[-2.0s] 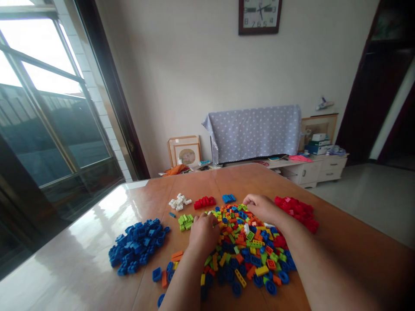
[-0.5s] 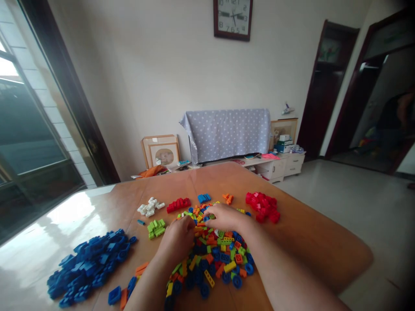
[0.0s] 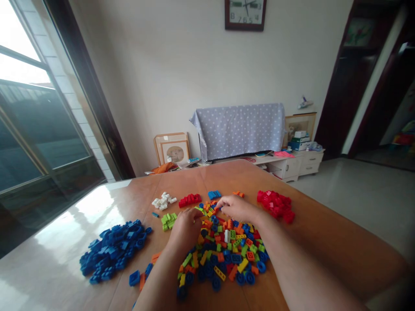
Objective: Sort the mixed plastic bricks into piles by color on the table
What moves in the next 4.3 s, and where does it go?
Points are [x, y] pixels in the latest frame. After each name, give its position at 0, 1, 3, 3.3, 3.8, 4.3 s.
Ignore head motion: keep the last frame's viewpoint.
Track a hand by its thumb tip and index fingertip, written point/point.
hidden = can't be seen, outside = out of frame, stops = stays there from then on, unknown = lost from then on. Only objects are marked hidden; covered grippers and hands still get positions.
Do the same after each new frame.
small orange brick: hidden hidden [197, 206] [206, 209] [244, 200] [237, 197]
left hand: [198, 220]/[204, 219] [205, 226]/[208, 225] [197, 209]/[195, 209] [208, 215]/[207, 211] [195, 206]/[194, 205] [191, 204]/[191, 205]
right hand: [223, 210]/[217, 210] [222, 219]/[229, 218] [227, 191]/[225, 194] [208, 211]/[207, 211] [246, 199]/[245, 201] [238, 197]/[234, 193]

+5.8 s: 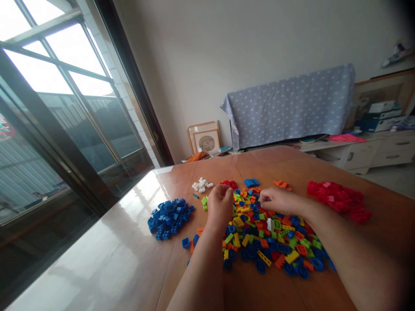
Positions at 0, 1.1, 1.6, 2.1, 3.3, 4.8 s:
left hand: [231, 189]/[231, 190] [242, 208]/[246, 205] [243, 210]/[244, 211] [242, 210]/[244, 210] [243, 206]/[246, 205] [248, 206]/[250, 202]
right hand: [264, 206]/[263, 207] [270, 211]/[269, 210] [268, 209]/[268, 208] [269, 200]/[272, 200] [288, 187]/[286, 187] [255, 202]/[255, 201]

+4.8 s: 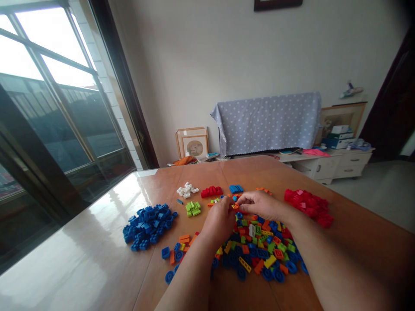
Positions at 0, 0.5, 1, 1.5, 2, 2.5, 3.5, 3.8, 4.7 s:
small orange brick: [235, 206] [249, 191] [266, 193] [263, 193] hidden hidden hidden hidden hidden
left hand: [232, 212]/[235, 208] [232, 207]/[232, 198] [232, 206]/[232, 201] [231, 205]/[231, 201] [216, 201]/[220, 200] [208, 200]/[212, 199] [220, 214]/[226, 211] [210, 199]/[211, 196] [186, 193]/[186, 191]
right hand: [239, 208]/[239, 208] [254, 191]/[254, 194] [270, 194]/[269, 196] [266, 193]/[265, 195] [259, 198]/[255, 197] [249, 207]/[245, 207] [246, 201]/[247, 202] [240, 199]/[242, 198] [224, 191]/[225, 191]

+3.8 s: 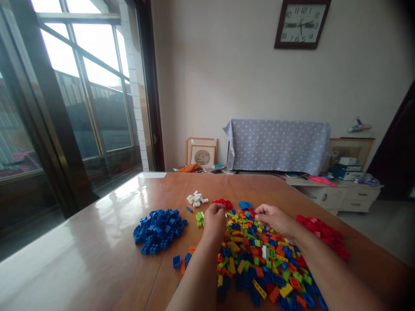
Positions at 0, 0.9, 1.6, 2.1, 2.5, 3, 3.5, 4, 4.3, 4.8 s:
left hand: [225, 211]/[226, 209] [203, 201]/[201, 199] [204, 202]/[203, 201] [205, 201]/[205, 201] [206, 201]/[205, 201] stops
right hand: [255, 217]/[256, 216] [235, 205]/[235, 205] [233, 206]/[234, 208] [235, 215]/[235, 216] [236, 216]/[236, 220] [230, 225]/[223, 228] [250, 209]/[244, 210] [254, 218]/[249, 222] [257, 217]/[255, 221] [252, 218]/[252, 223]

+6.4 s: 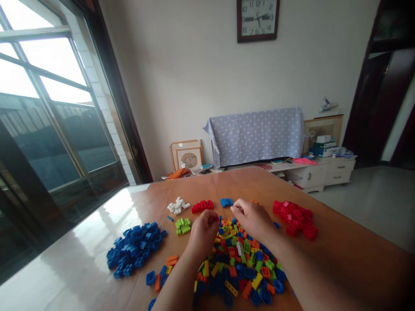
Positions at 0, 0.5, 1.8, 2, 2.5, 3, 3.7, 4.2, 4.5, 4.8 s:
small white brick: hidden [182, 200] [173, 205] [180, 200] stops
left hand: [221, 222]/[219, 220] [195, 203]/[189, 203] [195, 208]/[195, 205] [196, 206]/[197, 203] [196, 213]/[200, 210] [206, 224]/[205, 224] [217, 239]/[219, 237] [182, 225]/[185, 223] [177, 224]/[182, 219] [189, 233]/[193, 231]
right hand: [234, 208]/[236, 213] [247, 198]/[247, 203] [249, 197]/[249, 202] [250, 197]/[251, 203] [249, 198]/[251, 204] [250, 198]/[250, 203] [247, 199]/[248, 204] [246, 202]/[248, 207] stops

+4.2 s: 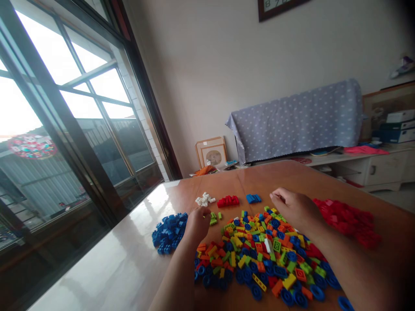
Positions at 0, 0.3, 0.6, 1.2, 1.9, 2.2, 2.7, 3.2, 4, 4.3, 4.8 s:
left hand: [208, 216]/[211, 215] [204, 215]/[208, 211] [215, 224]/[218, 223] [218, 233]/[221, 230] [204, 218]/[206, 215] [205, 222]/[207, 217] [220, 220]/[224, 214] [218, 221]/[220, 212] [213, 216]/[214, 216] stops

